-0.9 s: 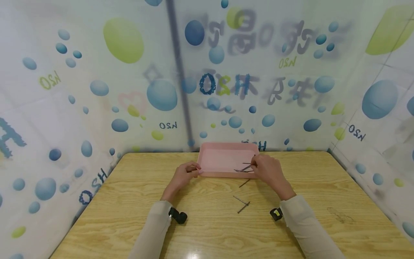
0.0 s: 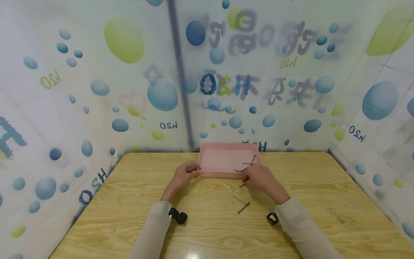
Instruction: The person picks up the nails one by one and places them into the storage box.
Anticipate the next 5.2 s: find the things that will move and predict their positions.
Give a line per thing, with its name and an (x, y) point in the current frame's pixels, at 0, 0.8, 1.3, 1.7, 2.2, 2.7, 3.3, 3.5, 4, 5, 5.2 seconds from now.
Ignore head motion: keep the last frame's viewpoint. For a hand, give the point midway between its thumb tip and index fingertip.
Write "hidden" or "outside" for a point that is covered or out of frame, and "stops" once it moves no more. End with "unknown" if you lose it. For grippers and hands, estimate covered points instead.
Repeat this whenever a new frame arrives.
dark metal nail: (243, 185) (245, 187) (243, 187) (244, 188) (247, 184) (248, 180) hidden hidden hidden (253, 171) (253, 171)
right hand: (241, 182) (248, 183) (246, 186) (246, 187) (248, 183) (247, 181) (247, 173) (247, 171) (247, 166) (238, 194) (238, 198)

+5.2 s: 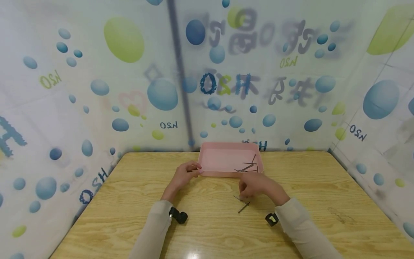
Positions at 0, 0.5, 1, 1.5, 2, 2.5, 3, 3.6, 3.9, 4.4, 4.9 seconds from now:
thin silver nail: (240, 200) (239, 199) (240, 196) (242, 190) (242, 186) (241, 181) (240, 178) (240, 174) (242, 169) (247, 163) (250, 161)
dark metal nail: (244, 207) (244, 207) (246, 204) (248, 197) (249, 196) (246, 196) (243, 197) stops
right hand: (238, 197) (238, 201) (239, 198) (241, 192) (241, 188) (238, 183) (236, 182) (239, 178) (240, 173) (247, 167) (250, 164)

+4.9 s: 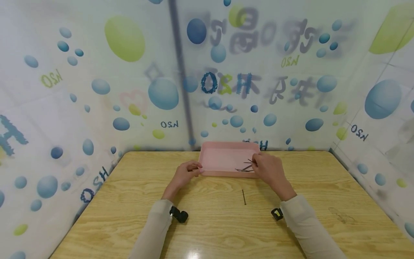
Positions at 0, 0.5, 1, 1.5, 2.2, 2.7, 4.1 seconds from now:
dark metal nail: (244, 197) (244, 197) (244, 198) (245, 197) (245, 193) (245, 188) (247, 166)
right hand: (251, 163) (242, 176) (241, 196) (242, 198) (243, 195) (245, 190) (247, 169)

